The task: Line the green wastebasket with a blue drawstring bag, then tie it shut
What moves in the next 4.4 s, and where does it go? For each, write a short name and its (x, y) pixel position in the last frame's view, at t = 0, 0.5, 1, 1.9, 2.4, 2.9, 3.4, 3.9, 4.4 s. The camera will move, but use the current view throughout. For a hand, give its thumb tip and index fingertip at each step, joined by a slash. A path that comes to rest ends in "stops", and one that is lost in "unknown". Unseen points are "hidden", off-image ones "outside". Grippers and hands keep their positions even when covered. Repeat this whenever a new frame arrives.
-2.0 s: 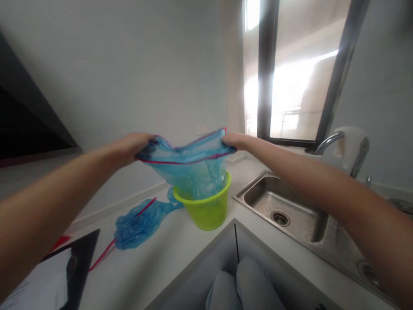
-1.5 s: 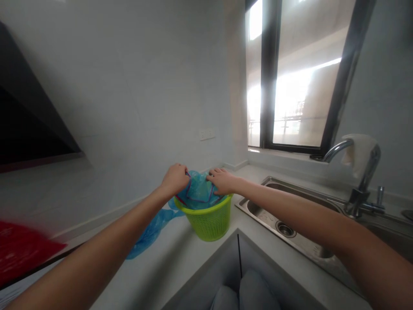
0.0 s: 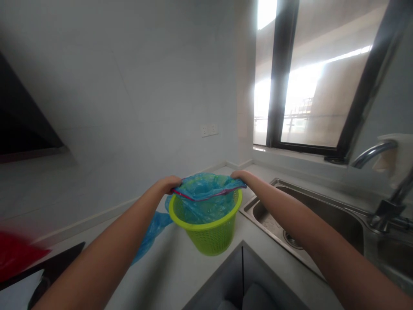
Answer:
blue drawstring bag: (206, 195) (207, 199) (204, 202) (206, 205) (204, 210) (203, 204) (201, 201) (199, 202) (202, 197)
left hand: (185, 184)/(182, 185) (178, 209)/(188, 201) (170, 227)/(174, 228) (186, 189)/(185, 194) unknown

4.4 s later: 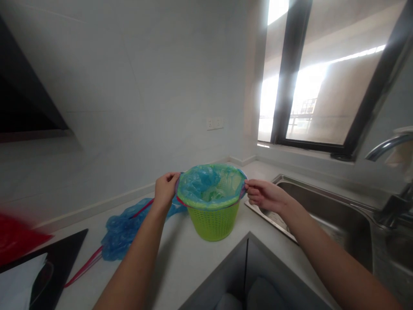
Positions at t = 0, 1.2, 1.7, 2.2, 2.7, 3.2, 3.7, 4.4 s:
blue drawstring bag: (211, 186) (211, 188) (210, 189) (208, 187) (207, 187) (210, 185) (205, 177) (213, 178)
left hand: (181, 175)/(180, 177) (195, 180)/(193, 180) (196, 181)/(195, 177) (191, 172)/(189, 174) (195, 171)/(193, 160) (186, 200)/(187, 205) (162, 184)/(161, 182) (187, 187)/(182, 171)
right hand: (244, 183)/(249, 188) (240, 192)/(245, 204) (238, 181)/(236, 193) (240, 181)/(237, 193) (236, 183)/(238, 201) (223, 161)/(228, 163) (231, 158)/(231, 160) (238, 153)/(239, 156)

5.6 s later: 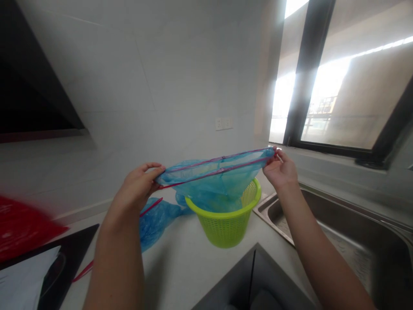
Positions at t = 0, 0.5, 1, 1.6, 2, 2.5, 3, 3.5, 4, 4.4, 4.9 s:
blue drawstring bag: (218, 180) (217, 177) (213, 181) (210, 178) (212, 179) (226, 196) (230, 193) (229, 194) (228, 199) stops
right hand: (275, 150)/(279, 150) (265, 150)/(271, 154) (262, 158)/(264, 157) (265, 150)/(268, 155) (261, 148)/(262, 149) (228, 170)/(222, 173) (235, 163)/(233, 169) (252, 153)/(251, 161) (237, 163)/(239, 171) (229, 178)/(232, 187) (228, 180)/(225, 190)

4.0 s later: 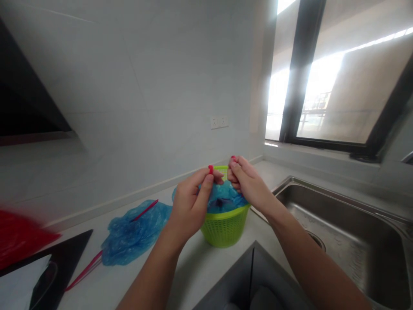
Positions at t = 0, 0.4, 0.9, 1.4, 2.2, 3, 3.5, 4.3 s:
blue drawstring bag: (223, 199) (223, 202) (222, 200) (222, 201) (225, 197) (222, 199) (216, 199) (216, 191)
left hand: (213, 177)/(223, 179) (222, 181)/(222, 193) (220, 180)/(221, 186) (227, 191)/(232, 183) (220, 184)/(214, 182) (215, 178)/(218, 178) (218, 188)/(217, 190) (170, 174)/(165, 169)
right hand: (231, 161)/(234, 170) (224, 177)/(227, 186) (222, 180)/(220, 191) (216, 186)/(217, 195) (218, 171)/(221, 179) (220, 181)/(226, 177) (220, 189)/(213, 187) (260, 183)/(275, 189)

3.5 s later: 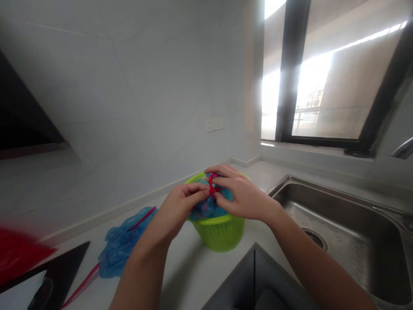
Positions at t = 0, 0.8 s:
blue drawstring bag: (212, 203) (212, 194)
left hand: (213, 192)/(213, 194) (166, 180)/(161, 176)
right hand: (216, 193)/(208, 192) (256, 184)/(271, 189)

